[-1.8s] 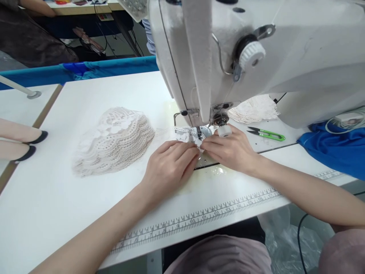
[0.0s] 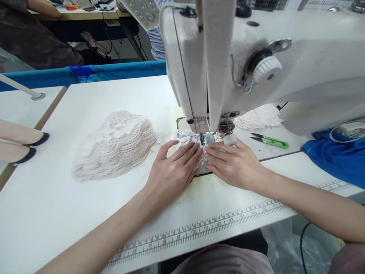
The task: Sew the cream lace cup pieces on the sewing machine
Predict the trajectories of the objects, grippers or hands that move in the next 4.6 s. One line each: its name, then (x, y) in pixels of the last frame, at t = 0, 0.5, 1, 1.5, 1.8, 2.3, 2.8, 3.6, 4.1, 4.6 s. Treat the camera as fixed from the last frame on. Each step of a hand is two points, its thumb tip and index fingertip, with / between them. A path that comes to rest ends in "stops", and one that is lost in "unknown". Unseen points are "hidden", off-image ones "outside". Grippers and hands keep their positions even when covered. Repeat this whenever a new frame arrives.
cream lace cup piece: (197, 148) (197, 145) (197, 142) (192, 141) (190, 139) (187, 131) (184, 134) (150, 194) (119, 132) (116, 133)
left hand: (198, 162)/(207, 152) (198, 163)/(209, 153) (198, 157)/(206, 150) (200, 165)/(205, 155) (199, 162)/(204, 151) (196, 154)/(201, 143) (178, 150)/(181, 150) (125, 196)/(129, 200) (110, 112)/(116, 112) (72, 130)/(79, 111)
right hand: (208, 163)/(206, 155) (209, 162)/(206, 155) (209, 157)/(206, 150) (215, 154)/(207, 151) (212, 153)/(206, 148) (212, 152)/(209, 145) (209, 162)/(196, 152) (149, 205)/(160, 200) (124, 113)/(133, 115) (148, 143)/(150, 139)

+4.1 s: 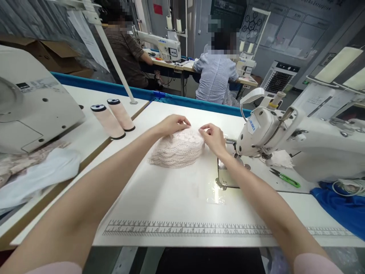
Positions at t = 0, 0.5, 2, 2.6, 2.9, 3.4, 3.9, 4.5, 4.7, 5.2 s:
cream lace cup piece: hidden hidden (267, 152) (251, 191) (240, 201) (237, 198) (239, 194) (240, 195) (240, 198) (239, 200)
left hand: (192, 125)/(190, 126) (175, 130)/(173, 120) (236, 173)/(239, 173) (245, 183)/(241, 184) (247, 186)/(242, 186) (237, 180)/(232, 178) (229, 176)/(230, 181) (234, 180)/(239, 177) (232, 180)/(245, 177) (237, 185)/(234, 184)
right hand: (200, 128)/(201, 130) (215, 149)/(211, 147) (274, 153)/(270, 157) (266, 189)/(262, 194) (259, 199)/(254, 192) (244, 185)/(244, 182) (246, 182)/(243, 177) (248, 183)/(243, 186) (248, 189)/(249, 197) (245, 177)/(241, 179)

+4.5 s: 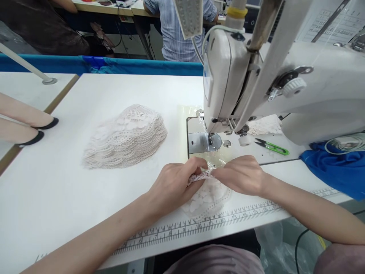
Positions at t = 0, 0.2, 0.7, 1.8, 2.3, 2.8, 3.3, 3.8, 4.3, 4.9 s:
cream lace cup piece: (206, 193) (207, 196) (210, 195) (216, 166) (218, 166) (217, 164) (213, 159) (215, 151) (216, 145) (213, 151)
left hand: (199, 173)/(205, 170) (197, 175)/(214, 167) (209, 174)/(206, 174) (212, 166)/(216, 151) (213, 164)/(216, 150) (213, 162)/(216, 148) (211, 180)/(209, 169) (207, 163)/(207, 161) (216, 153)/(198, 164) (212, 155)/(196, 171)
right hand: (219, 174)/(213, 178) (218, 183)/(221, 190) (216, 166)/(213, 167) (220, 151)/(218, 145) (220, 150)/(217, 144) (221, 148)/(216, 141) (225, 168)/(223, 164) (229, 157)/(226, 159) (223, 150)/(218, 150) (221, 157)/(218, 157)

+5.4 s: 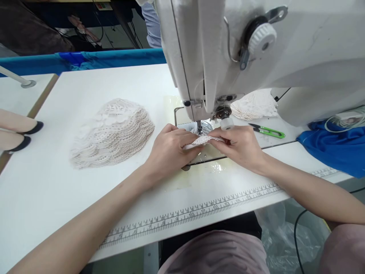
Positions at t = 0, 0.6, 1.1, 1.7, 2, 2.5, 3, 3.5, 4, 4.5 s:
cream lace cup piece: (201, 139) (202, 142) (199, 143) (199, 141) (198, 138) (196, 137) (194, 134) (193, 130) (192, 127) (190, 125)
left hand: (201, 144)/(195, 149) (198, 152)/(199, 158) (197, 162)/(207, 153) (196, 156)/(206, 147) (197, 151)/(207, 141) (196, 158)/(206, 148) (197, 155)/(205, 146) (200, 154)/(204, 143) (200, 153)/(202, 143) (199, 148)/(203, 139)
right hand: (210, 139)/(206, 138) (210, 148)/(207, 150) (214, 152)/(211, 158) (213, 146)/(210, 152) (214, 142)/(208, 147) (213, 144)/(207, 148) (214, 140)/(208, 145) (207, 145)/(205, 139) (207, 146)/(206, 138) (207, 142)/(205, 134)

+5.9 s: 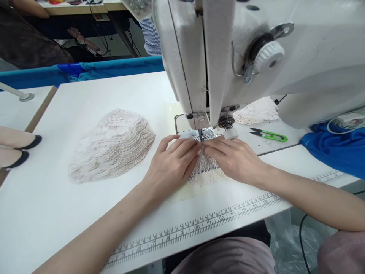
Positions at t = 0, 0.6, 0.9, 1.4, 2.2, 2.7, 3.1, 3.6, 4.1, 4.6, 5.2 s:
cream lace cup piece: (204, 164) (210, 160) (211, 160) (209, 155) (206, 152) (206, 151) (205, 150) (204, 148) (202, 145) (200, 140) (197, 137)
left hand: (197, 155)/(206, 146) (207, 163)/(209, 149) (208, 163)/(209, 149) (210, 182)/(209, 163) (200, 165)/(205, 154) (200, 161)/(206, 150) (200, 157)/(205, 147) (198, 158)/(206, 149) (197, 157)/(206, 148) (199, 157)/(204, 148) (201, 159)/(203, 149)
right hand: (217, 151)/(206, 151) (219, 145)/(209, 141) (217, 146)/(209, 141) (217, 150)/(211, 152) (219, 155)/(211, 161) (219, 153)/(210, 159) (217, 150)/(209, 155) (217, 149)/(208, 151) stops

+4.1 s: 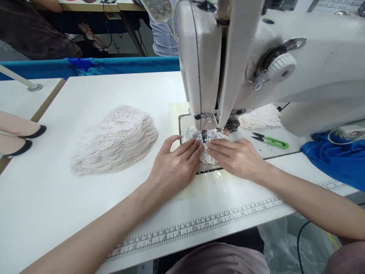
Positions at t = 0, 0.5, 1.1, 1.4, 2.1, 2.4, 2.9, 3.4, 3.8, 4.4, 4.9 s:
cream lace cup piece: (204, 146) (203, 141) (200, 138) (199, 133) (193, 125) (192, 124) (198, 158) (201, 165) (201, 183) (196, 171) (200, 175)
left hand: (199, 157)/(208, 149) (201, 157)/(206, 149) (203, 160)/(205, 150) (202, 157)/(204, 146) (204, 154)/(204, 141) (196, 147)/(198, 134) (198, 161)/(201, 151) (201, 165)/(191, 170) (205, 168)/(201, 163) (188, 156)/(185, 156) (200, 165)/(195, 162)
right hand: (217, 153)/(208, 153) (217, 153)/(208, 152) (214, 155)/(209, 152) (211, 152)/(209, 146) (213, 151)/(212, 143) (216, 146)/(217, 141) (218, 145)/(219, 142) (214, 150)/(213, 148) (214, 150)/(213, 147) (211, 166)/(204, 158) (209, 163)/(208, 162)

